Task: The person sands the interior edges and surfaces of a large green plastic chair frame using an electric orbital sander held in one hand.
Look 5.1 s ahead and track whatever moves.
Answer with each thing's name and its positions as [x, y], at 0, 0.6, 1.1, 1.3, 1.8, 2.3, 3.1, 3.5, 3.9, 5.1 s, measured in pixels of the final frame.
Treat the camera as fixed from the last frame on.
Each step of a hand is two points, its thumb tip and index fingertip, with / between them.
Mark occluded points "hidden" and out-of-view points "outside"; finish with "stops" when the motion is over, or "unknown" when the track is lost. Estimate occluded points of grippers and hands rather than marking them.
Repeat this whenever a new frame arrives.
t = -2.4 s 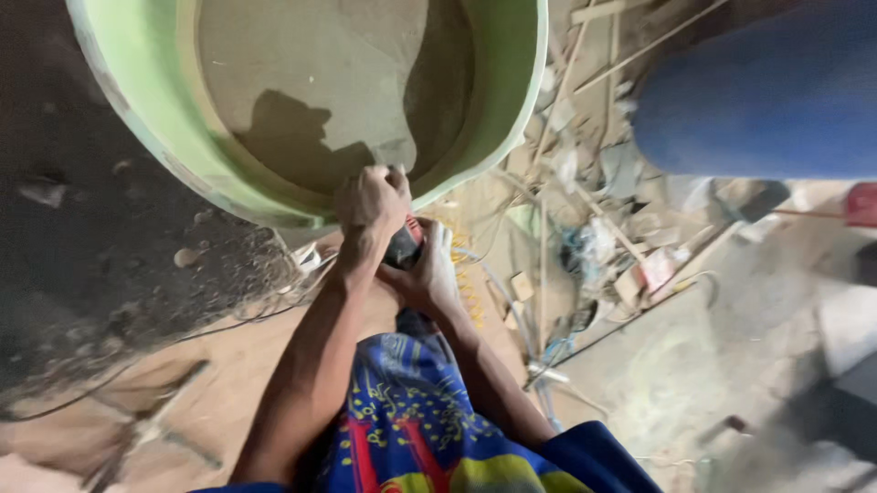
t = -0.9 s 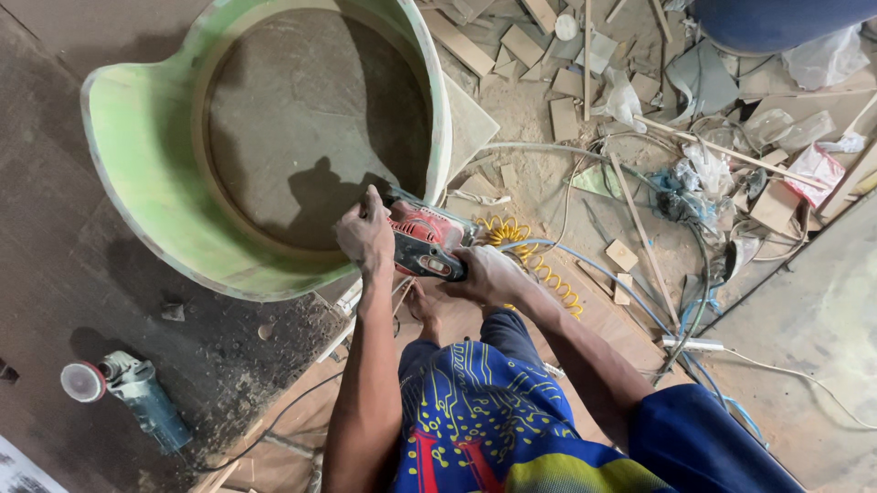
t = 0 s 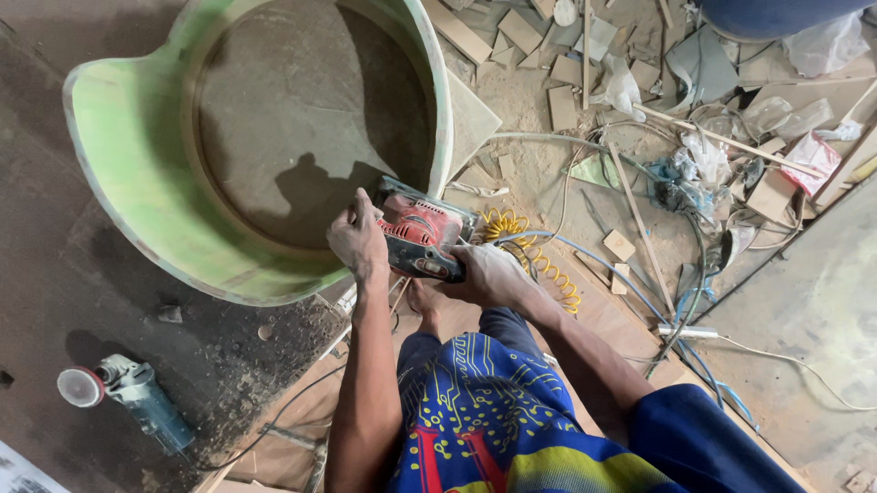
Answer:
red and black electric orbital sander: [419, 234] [412, 228] [410, 229] [412, 226] [411, 221] [421, 229] [428, 231] [431, 231] [432, 242] [456, 225]
left hand: [360, 191]/[380, 214] [356, 186]/[375, 209] [360, 177]/[376, 197] [363, 175]/[378, 196] [353, 173]/[372, 199] [368, 183]/[386, 207] [378, 183]/[390, 206] [365, 197]/[389, 220] [384, 193]/[394, 207] [431, 205]/[451, 228]
right hand: [440, 288]/[455, 270] [429, 286]/[445, 268] [424, 282]/[446, 270] [427, 281]/[449, 270] [427, 280]/[446, 263] [433, 286]/[453, 274] [446, 282]/[462, 272] [446, 290]/[463, 269] [446, 296]/[462, 294] [486, 263]/[478, 220]

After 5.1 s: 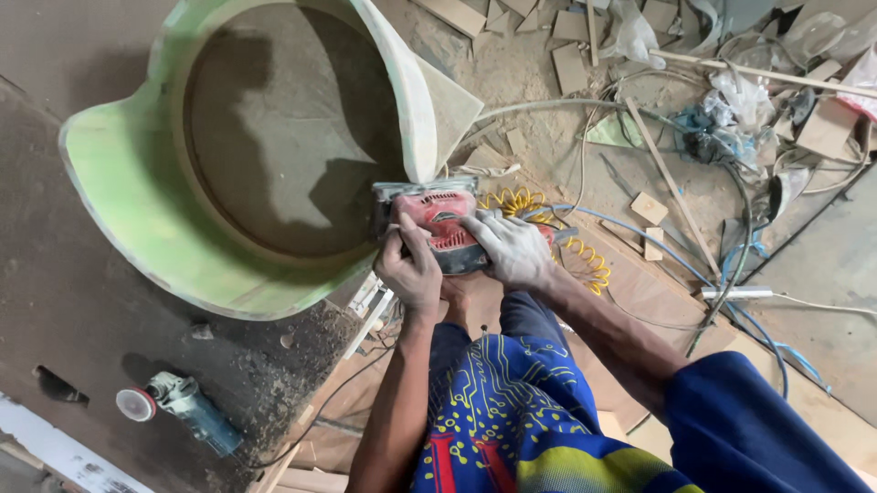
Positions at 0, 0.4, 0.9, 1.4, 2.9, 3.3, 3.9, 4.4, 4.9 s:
red and black electric orbital sander: [436, 226] [434, 222] [445, 241] [410, 236] [402, 223] [401, 224] [402, 218] stops
left hand: [400, 213]/[426, 233] [421, 220]/[433, 245] [432, 213]/[437, 231] [370, 186]/[384, 217] [352, 181]/[373, 208] [346, 183]/[371, 209] [347, 183]/[372, 207] [348, 175]/[372, 199] [345, 168]/[370, 196]
right hand: [478, 258]/[462, 216] [478, 253]/[465, 216] [484, 267]/[469, 225] [412, 280]/[392, 215] [407, 281]/[400, 219] [401, 282]/[398, 218] [407, 279]/[401, 214] [409, 272]/[400, 208] [405, 265]/[396, 203]

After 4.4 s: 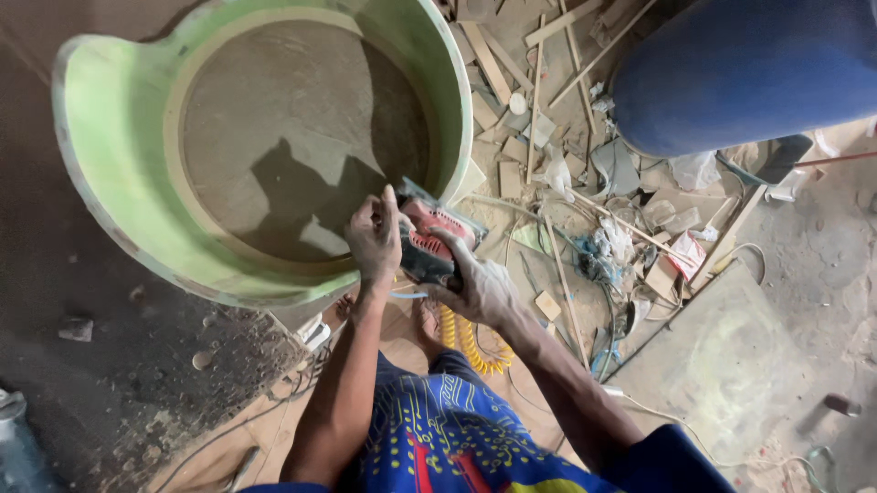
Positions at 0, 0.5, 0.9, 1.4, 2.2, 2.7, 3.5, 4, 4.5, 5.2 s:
red and black electric orbital sander: [433, 238] [430, 237] [431, 234] [428, 247] [419, 237] [412, 245] [410, 228] [369, 278] [409, 260] [446, 256]
left hand: [395, 190]/[400, 219] [388, 183]/[396, 216] [390, 186]/[399, 218] [398, 183]/[403, 210] [340, 210]/[318, 206] [235, 263]/[232, 268] [275, 240]/[277, 245] [280, 288]/[257, 267] [283, 287]/[268, 270] [322, 343]/[296, 322]
right hand: [426, 292]/[431, 233] [423, 285]/[428, 228] [424, 287]/[433, 231] [424, 284]/[443, 237] [425, 282]/[434, 234] [422, 280]/[428, 236] [410, 243]/[439, 212] [380, 301]/[406, 286] [417, 282]/[447, 256] [452, 297]/[471, 261]

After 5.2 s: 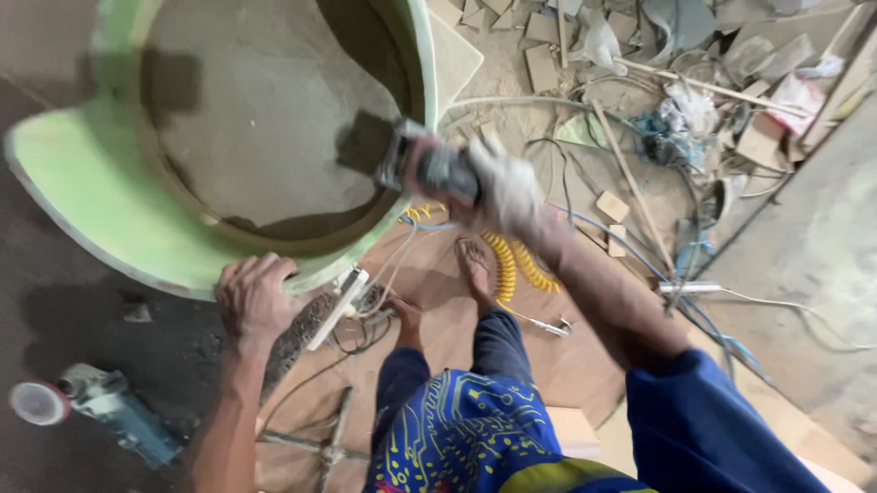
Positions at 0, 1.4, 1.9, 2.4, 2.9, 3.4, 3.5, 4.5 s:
red and black electric orbital sander: [430, 166] [451, 184] [422, 223] [417, 229] [430, 232] [423, 219] [430, 209] [408, 206]
left hand: [326, 290]/[294, 274] [313, 290]/[291, 274] [311, 283]/[298, 274] [311, 278]/[314, 259] [314, 280]/[318, 260] [316, 278]/[317, 258] [316, 277]/[319, 258] [313, 276]/[306, 266]
right hand: [450, 213]/[461, 163] [446, 228]/[483, 196] [424, 258]/[460, 228] [415, 252]/[455, 228] [430, 262]/[465, 251] [426, 254]/[462, 227] [430, 247]/[467, 216] [415, 235]/[444, 207]

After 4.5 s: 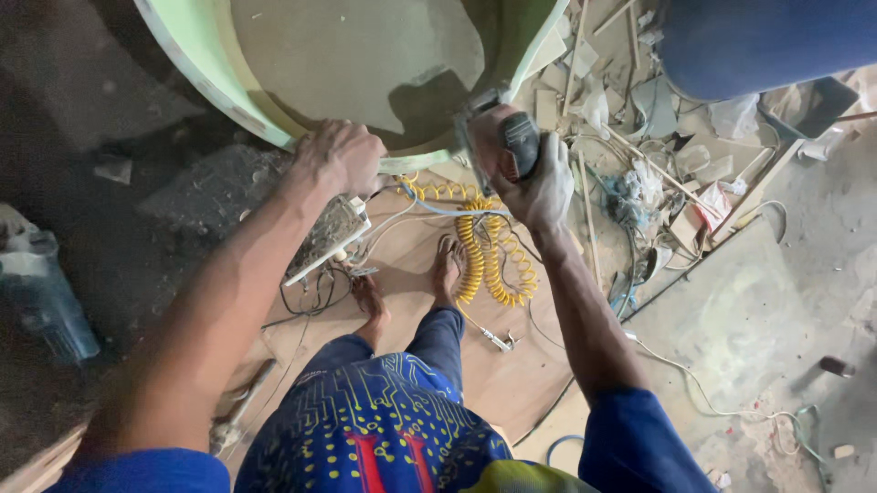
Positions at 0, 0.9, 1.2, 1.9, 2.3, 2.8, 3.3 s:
red and black electric orbital sander: [499, 140] [495, 131] [492, 137] [557, 117] [570, 96] [535, 131] [556, 88]
left hand: [383, 178]/[370, 171] [369, 178]/[361, 177] [387, 178]/[374, 170] [387, 185]/[372, 161] [388, 189]/[371, 169] [363, 193]/[365, 168] [377, 196]/[366, 170]
right hand: [493, 170]/[533, 149] [496, 151]/[534, 120] [500, 170]/[537, 150] [555, 142]/[584, 112] [569, 119]/[591, 80] [539, 180]/[552, 137] [565, 132]/[580, 90]

